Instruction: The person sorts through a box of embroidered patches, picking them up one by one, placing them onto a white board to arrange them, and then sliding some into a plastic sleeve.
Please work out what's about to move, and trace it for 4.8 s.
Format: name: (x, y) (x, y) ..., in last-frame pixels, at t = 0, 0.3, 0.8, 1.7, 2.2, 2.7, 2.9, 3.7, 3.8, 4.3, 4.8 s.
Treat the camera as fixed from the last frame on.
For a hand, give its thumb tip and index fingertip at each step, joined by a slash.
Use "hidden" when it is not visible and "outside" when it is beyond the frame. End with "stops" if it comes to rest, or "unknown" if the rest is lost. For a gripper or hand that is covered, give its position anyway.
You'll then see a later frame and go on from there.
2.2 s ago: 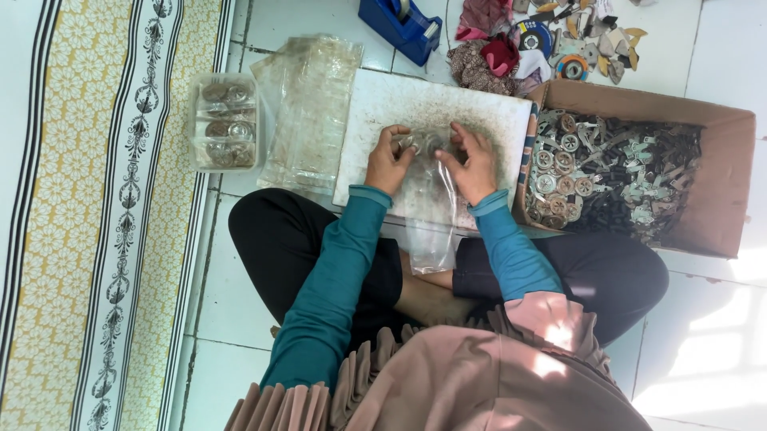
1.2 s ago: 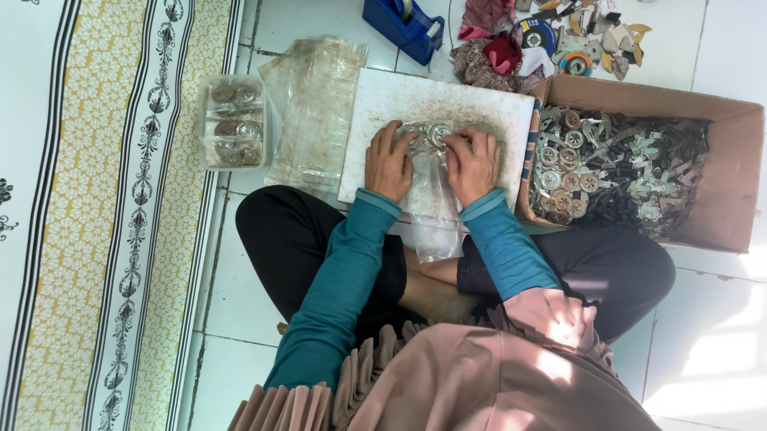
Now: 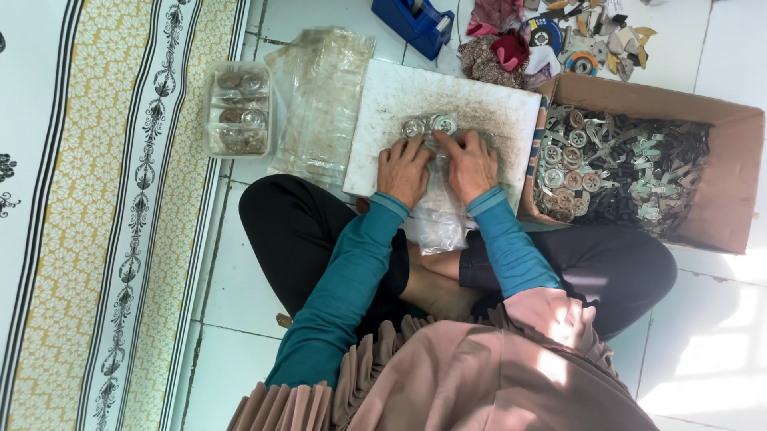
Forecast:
clear plastic sleeve with two round metal pieces: (435, 182) (436, 179) (434, 169) stops
left hand: (425, 166)/(430, 157) (421, 170)/(429, 161) (399, 185)/(411, 172) (416, 197)/(441, 175) (415, 199)/(436, 182) (422, 196)/(438, 180) (421, 199)/(436, 182) (459, 232)/(453, 216) (462, 227)/(454, 217) (462, 222)/(451, 227) (427, 194)/(441, 180)
right hand: (454, 154)/(438, 134) (468, 143)/(453, 129) (468, 200)/(448, 193) (425, 246)/(415, 234) (452, 206)/(446, 196) (457, 216)/(460, 209) (475, 219)/(477, 215) (465, 205)/(458, 200) (467, 203)/(459, 199) (470, 201)/(463, 198) (463, 209)/(443, 194)

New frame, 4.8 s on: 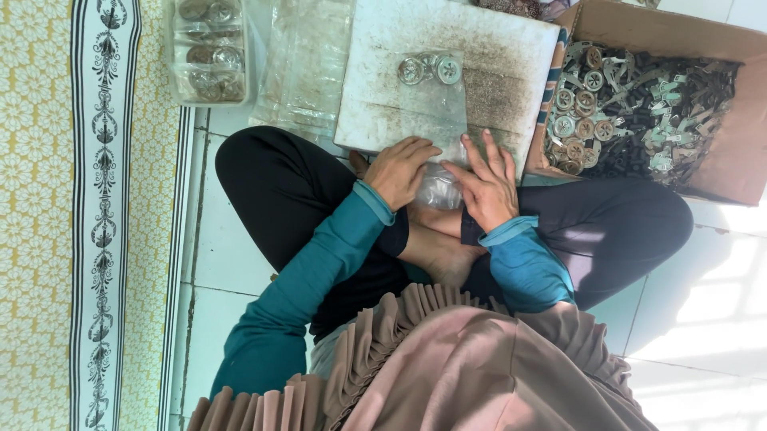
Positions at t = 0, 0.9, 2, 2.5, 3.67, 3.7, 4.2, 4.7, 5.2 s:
clear plastic sleeve with two round metal pieces: (434, 128) (428, 110) (429, 112) (430, 113) (426, 112) (426, 112) (426, 106) stops
left hand: (425, 163)/(440, 148) (403, 142)/(396, 104) (444, 167)/(428, 116) (443, 165)/(431, 117) (431, 158)/(431, 143) (430, 156)/(428, 145) (426, 149)/(426, 137) (413, 130)/(411, 127) (413, 119)/(406, 118)
right hand: (463, 179)/(442, 163) (459, 127)/(477, 93) (446, 130)/(448, 105) (447, 131)/(451, 104) (439, 161)/(437, 140) (438, 161)/(437, 141) (444, 142)/(443, 135) (449, 126)/(452, 124) (449, 119)/(455, 117)

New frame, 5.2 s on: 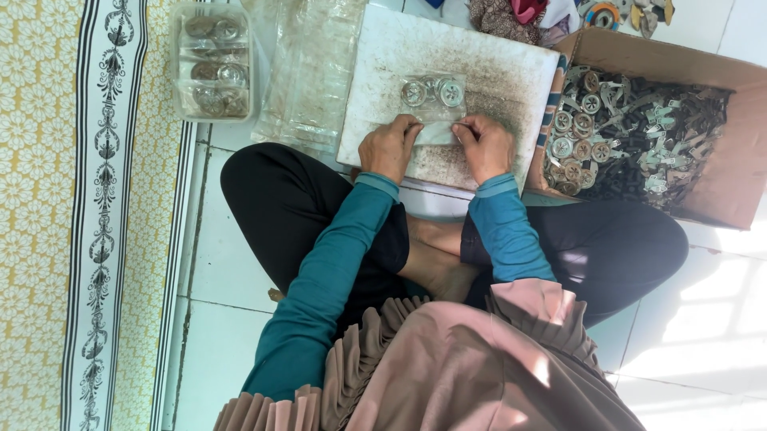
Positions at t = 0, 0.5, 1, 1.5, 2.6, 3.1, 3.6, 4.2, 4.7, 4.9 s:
left hand: (419, 127)/(412, 125) (415, 121)/(418, 111) (435, 141)/(434, 123) (434, 141)/(432, 122) (413, 86)/(405, 72) (448, 127)/(441, 90) (447, 134)/(441, 97) (441, 134)/(434, 97) stops
right hand: (453, 127)/(460, 126) (455, 127)/(463, 121) (447, 134)/(454, 119) (451, 135)/(455, 117) (457, 91)/(468, 105) (450, 93)/(465, 108) (470, 57)/(472, 60) outside outside outside

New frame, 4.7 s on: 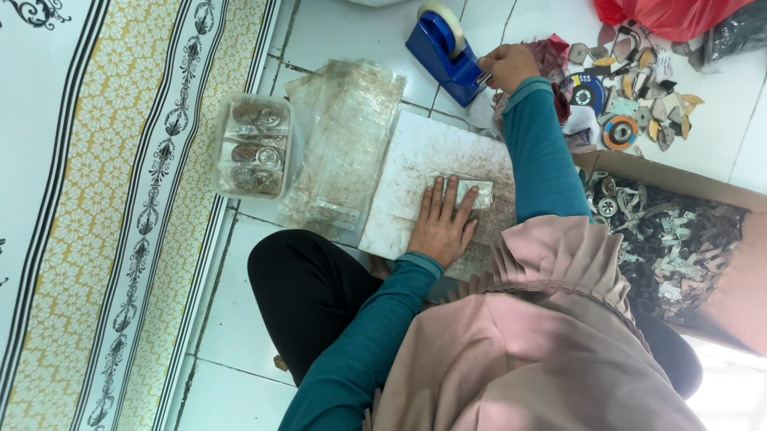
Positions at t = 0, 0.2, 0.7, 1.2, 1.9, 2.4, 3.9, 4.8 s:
clear plastic sleeve with two round metal pieces: (465, 192) (465, 193) (466, 193) (469, 193) (458, 197) (458, 198) (462, 201) (451, 207)
left hand: (477, 220)/(475, 188) (477, 220)/(475, 189) (475, 221)/(475, 190) (477, 222)/(478, 191) (477, 215)/(480, 188) (480, 218)/(478, 193) (477, 214)/(471, 187) (460, 202)/(459, 182)
right hand: (479, 60)/(484, 67) (487, 70)/(490, 76) (487, 84)/(492, 96) (505, 83)/(507, 91) (476, 180)/(473, 179) (476, 179)/(479, 181) (477, 166)/(497, 158) (472, 184)/(481, 162)

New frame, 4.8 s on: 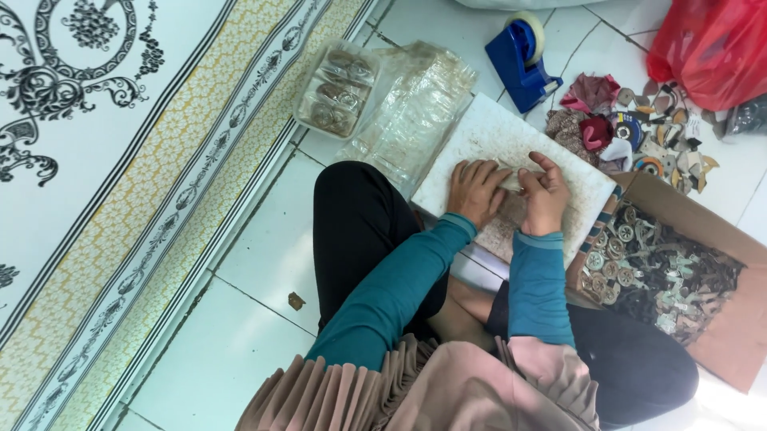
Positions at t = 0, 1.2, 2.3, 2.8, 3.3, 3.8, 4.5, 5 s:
clear plastic sleeve with two round metal pieces: (506, 180) (327, 124) (339, 125) (340, 124) (339, 105) stops
left hand: (503, 187)/(508, 169) (308, 112)/(287, 98) (312, 102)/(305, 107) (317, 106)/(306, 109) (304, 91)/(294, 94) (423, 90)/(423, 78) (578, 252)/(592, 243) (564, 247)/(576, 233)
right hand: (522, 171)/(534, 154) (377, 133)/(374, 104) (412, 156)/(408, 143) (412, 156)/(407, 144) (413, 158)/(409, 147) (488, 162)/(483, 149) (623, 262)/(630, 253) (575, 252)/(581, 227)

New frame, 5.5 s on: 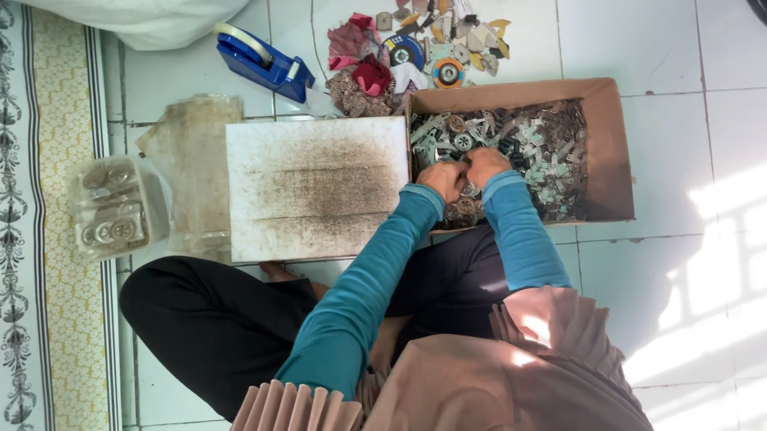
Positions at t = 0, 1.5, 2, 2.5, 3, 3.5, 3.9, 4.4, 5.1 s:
pink and maroon cloth rag: (352, 40) (409, 145) (341, 144) (369, 171) (414, 179) (393, 142) (423, 166) (394, 176) (379, 194)
left hand: (465, 177)/(468, 171) (319, 152)/(356, 133) (334, 157)/(363, 134) (367, 212)/(372, 153) (423, 241)/(434, 187) (383, 203)/(392, 149) (393, 188)/(428, 151) (371, 176)/(378, 145) (361, 185)/(360, 165)
right hand: (472, 169)/(466, 153) (454, 186)/(433, 155) (350, 219)/(342, 171) (377, 213)/(378, 164) (400, 189)/(388, 125) (394, 200)/(394, 144) (432, 218)/(430, 165) (373, 243)/(375, 185) (383, 252)/(369, 228)

